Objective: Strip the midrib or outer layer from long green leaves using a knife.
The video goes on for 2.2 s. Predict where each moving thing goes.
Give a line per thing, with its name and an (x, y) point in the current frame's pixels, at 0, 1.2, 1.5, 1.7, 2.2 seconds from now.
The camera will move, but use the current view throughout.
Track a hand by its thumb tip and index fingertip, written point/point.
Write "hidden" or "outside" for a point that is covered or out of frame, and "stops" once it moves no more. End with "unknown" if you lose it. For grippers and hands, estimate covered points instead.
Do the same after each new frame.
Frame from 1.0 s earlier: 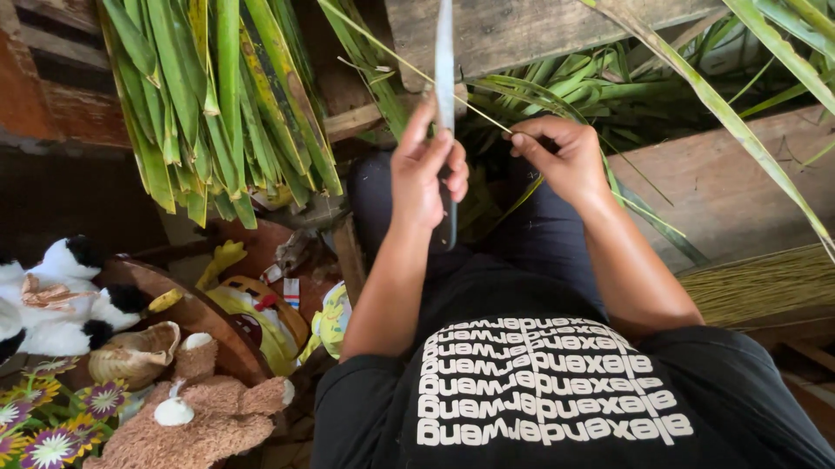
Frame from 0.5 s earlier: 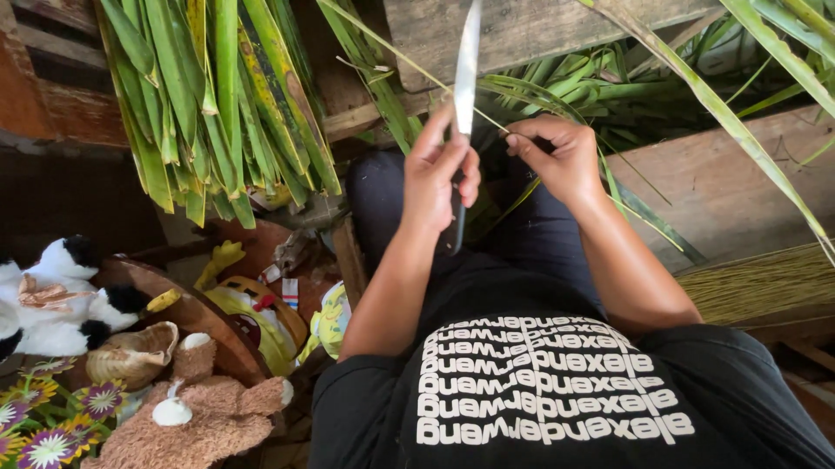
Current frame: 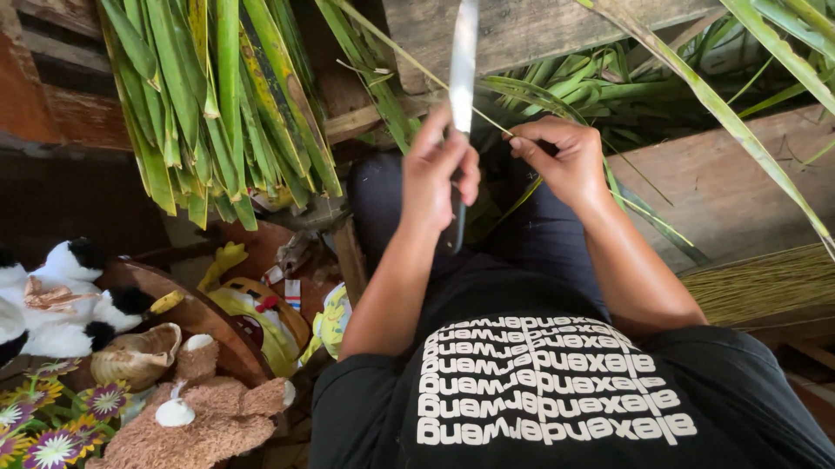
knife with black handle: (461, 120) (462, 122) (467, 132) (509, 158) (500, 154)
left hand: (462, 136)/(451, 99) (462, 139)/(455, 106) (468, 147)/(454, 106) (509, 173)/(500, 121) (500, 166)/(493, 119)
right hand: (509, 141)/(508, 139) (511, 136)/(504, 135) (525, 132)/(514, 132) (523, 133)/(517, 135) (516, 138)/(513, 140)

